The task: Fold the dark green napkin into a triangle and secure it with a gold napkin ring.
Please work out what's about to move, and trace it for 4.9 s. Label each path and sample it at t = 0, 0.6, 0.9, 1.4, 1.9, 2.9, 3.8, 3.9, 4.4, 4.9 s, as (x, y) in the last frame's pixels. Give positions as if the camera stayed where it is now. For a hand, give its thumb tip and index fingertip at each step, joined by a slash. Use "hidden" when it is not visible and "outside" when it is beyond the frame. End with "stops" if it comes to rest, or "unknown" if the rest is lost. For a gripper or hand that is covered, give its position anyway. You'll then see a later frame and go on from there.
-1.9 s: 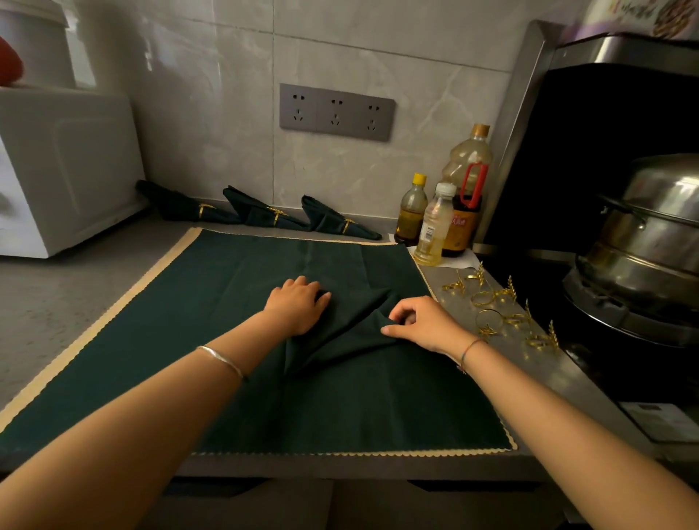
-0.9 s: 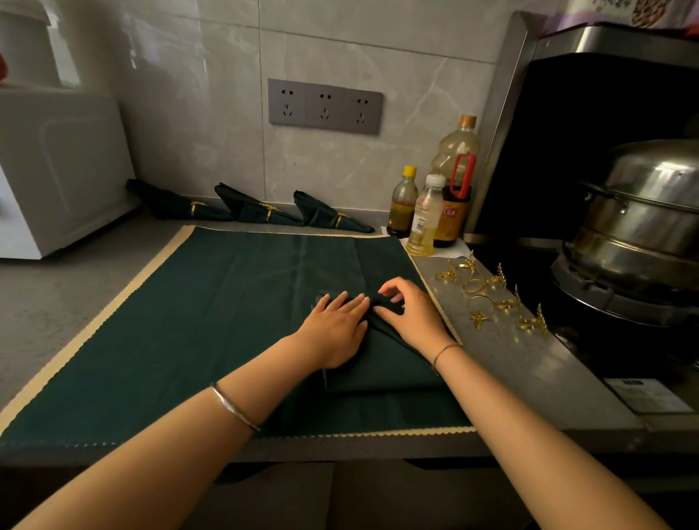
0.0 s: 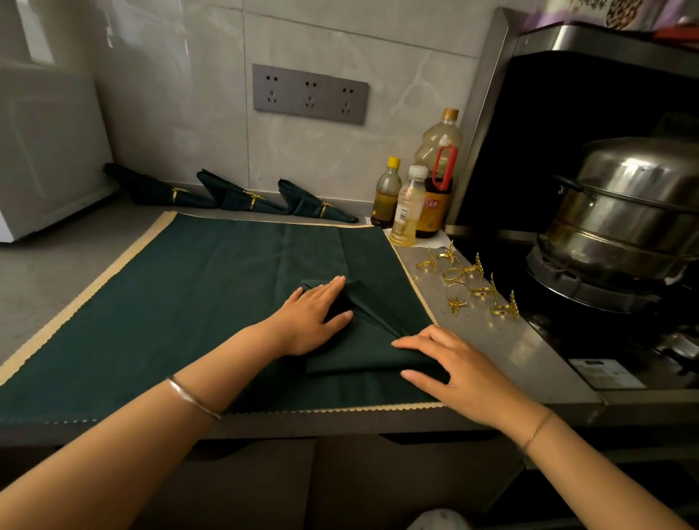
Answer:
dark green napkin: (366, 333) (353, 328) (352, 320) (353, 316) (356, 316) (360, 296) (343, 327) (345, 330) (336, 318) (348, 317)
left hand: (351, 313)/(346, 275) (323, 374)/(340, 327) (326, 339)/(319, 333) (323, 306)/(335, 274) (337, 312)/(348, 291) (337, 313)/(342, 239) (343, 364)/(349, 313) (344, 361)/(353, 314) (323, 322)/(306, 321) (328, 300)/(298, 300)
right hand: (402, 369)/(388, 340) (386, 367)/(390, 350) (382, 350)/(394, 348) (380, 329)/(374, 306) (376, 325)/(370, 301) (371, 298)/(367, 292) (369, 346)/(357, 331) (365, 357)/(357, 338) (374, 339)/(369, 325) (371, 327)/(376, 320)

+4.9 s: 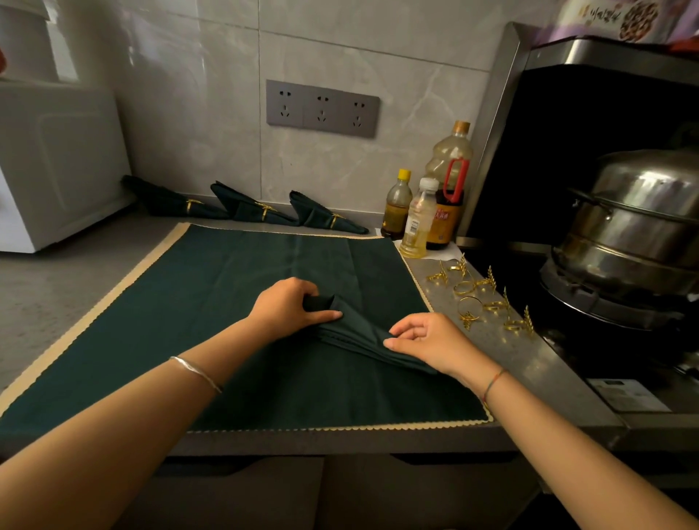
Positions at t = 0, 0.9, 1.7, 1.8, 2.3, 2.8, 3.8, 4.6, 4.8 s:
dark green napkin: (358, 331) (378, 332) (369, 313) (368, 312) (342, 297) (340, 303) (347, 321) (323, 299) (305, 263)
gold leaf napkin ring: (469, 314) (469, 314) (471, 323) (469, 310) (425, 312) (389, 307) (358, 319) (358, 305) (342, 273)
left hand: (338, 313)/(308, 313) (379, 349)/(382, 313) (374, 314)/(380, 291) (370, 311)/(376, 288) (347, 293)/(354, 274) (348, 297)/(355, 278) (367, 332)/(370, 302) (318, 299)/(320, 251) (251, 240)/(252, 223)
right hand: (382, 342)/(387, 335) (395, 319)/(398, 328) (469, 310)/(473, 314) (466, 301)/(473, 309) (411, 283)/(413, 295) (393, 317)/(387, 291) (390, 329)/(387, 318) (345, 319)/(350, 295) (329, 286)/(333, 265)

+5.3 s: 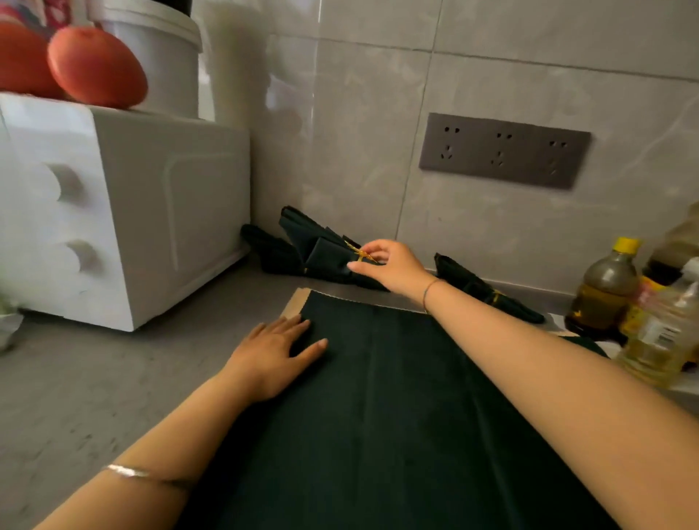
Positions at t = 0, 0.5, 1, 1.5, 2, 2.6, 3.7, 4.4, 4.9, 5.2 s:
dark green napkin: (328, 251) (267, 260) (273, 263) stops
gold leaf napkin ring: (362, 255) (291, 263) stops
dark green napkin: (388, 399) (388, 399) (388, 399) (388, 399) (388, 399) (428, 403) (467, 495) (463, 454) (475, 458) (484, 457)
left hand: (323, 339)/(310, 313) (305, 328)/(289, 303) (304, 329)/(287, 301) outside/(466, 452) outside unknown
right hand: (348, 266)/(356, 255) (279, 269)/(295, 257) (378, 322)/(379, 312) outside/(591, 525) unknown

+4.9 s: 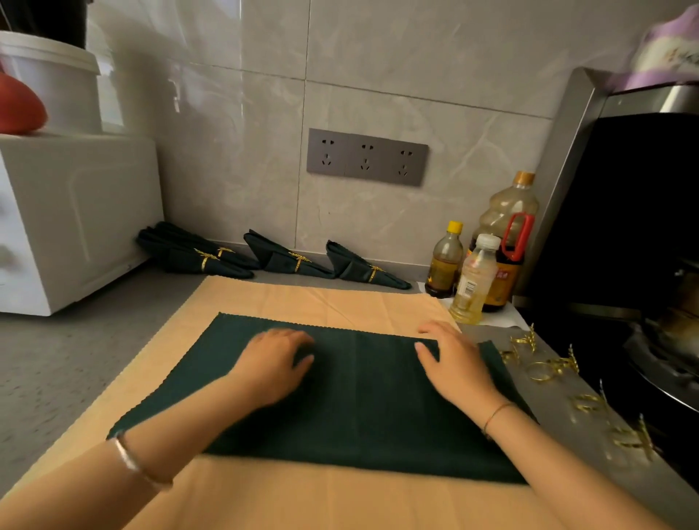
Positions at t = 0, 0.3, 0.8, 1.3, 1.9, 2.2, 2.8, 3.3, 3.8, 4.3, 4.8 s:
dark green napkin: (349, 393) (346, 387) (346, 387) (346, 387) (346, 387) (346, 387) (352, 392) (363, 405) (375, 406) (377, 397) (377, 398)
left hand: (314, 352)/(316, 331) (328, 396)/(323, 362) (312, 401)/(302, 360) (262, 388)/(243, 349) (253, 386)/(234, 349) (256, 384)/(234, 345) (204, 347)/(183, 328) (242, 398)/(248, 363) (276, 442)/(278, 394) (277, 435)/(280, 388) (257, 400)/(263, 366)
right hand: (416, 340)/(415, 322) (351, 380)/(344, 351) (375, 407)/(380, 374) (485, 422)/(499, 389) (361, 365)/(382, 330) (341, 337)/(365, 327) (224, 322)/(229, 316) (307, 395)/(291, 387) (349, 454)/(322, 432) (350, 448)/(332, 431) (334, 462)/(357, 467)

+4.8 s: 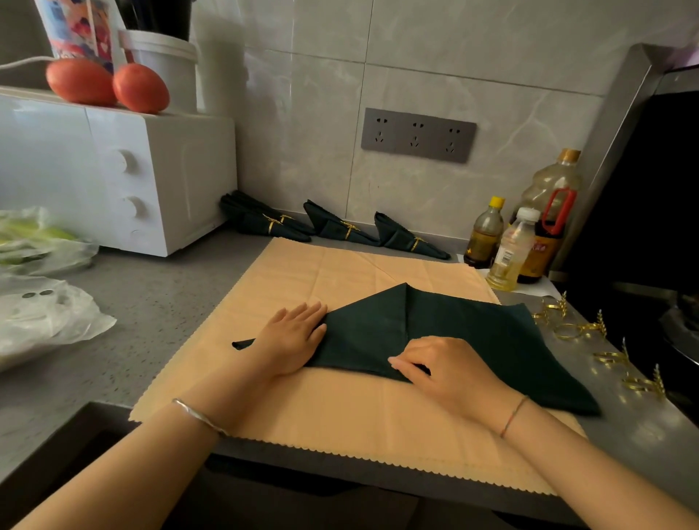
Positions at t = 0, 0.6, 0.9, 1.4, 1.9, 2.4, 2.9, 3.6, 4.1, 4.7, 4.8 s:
dark green napkin: (417, 331) (421, 338) (421, 338) (413, 341) (403, 346) (398, 345) (387, 340) (391, 347) stops
left hand: (325, 323)/(327, 302) (324, 326)/(325, 300) (326, 327)/(328, 301) (348, 306)/(342, 301) (346, 307)/(332, 304) (384, 328)/(379, 301) (380, 323)/(383, 304) (392, 337)/(393, 312) (390, 336)/(389, 310) (392, 339)/(391, 314) (395, 338)/(393, 316)
right hand: (389, 356)/(402, 374) (351, 314)/(350, 295) (376, 301)/(380, 285) (430, 303)/(437, 291) (438, 306)/(461, 307) (490, 301)/(491, 297) (395, 359)/(397, 365) (413, 296)/(401, 301) (400, 315)/(401, 297) (505, 405)/(508, 369) (503, 402)/(508, 366)

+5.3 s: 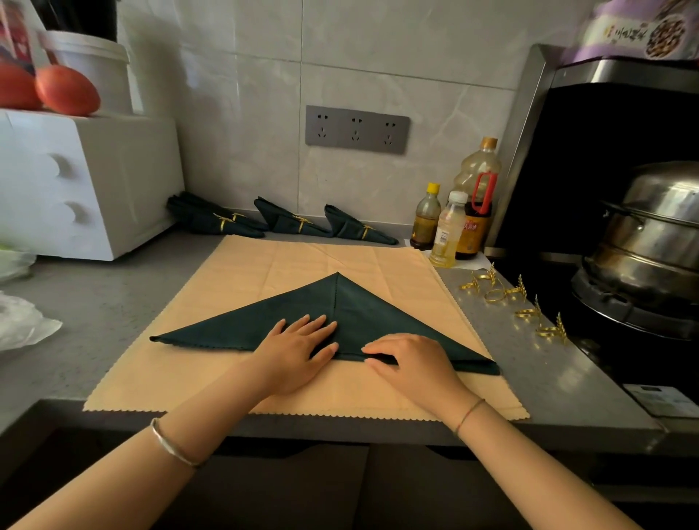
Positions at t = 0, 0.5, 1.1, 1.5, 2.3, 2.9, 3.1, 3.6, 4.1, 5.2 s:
dark green napkin: (336, 321) (333, 321) (331, 321) (330, 319) (309, 315) (311, 313) (311, 313) (311, 313) (311, 313) (353, 351)
left hand: (335, 343)/(338, 317) (328, 343)/(333, 316) (333, 375)/(349, 344) (332, 378)/(342, 342) (333, 329)/(353, 313) (338, 360)/(347, 324) (339, 365)/(347, 329) (342, 367)/(349, 332) (300, 337)/(308, 309) (299, 361)/(317, 349)
right hand: (365, 354)/(358, 344) (361, 345)/(356, 349) (392, 356)/(367, 344) (465, 334)/(456, 327) (344, 278)/(346, 272) (358, 292)/(347, 279) (359, 342)/(340, 320) (389, 328)/(380, 307) (329, 355)/(315, 335) (419, 376)/(410, 374)

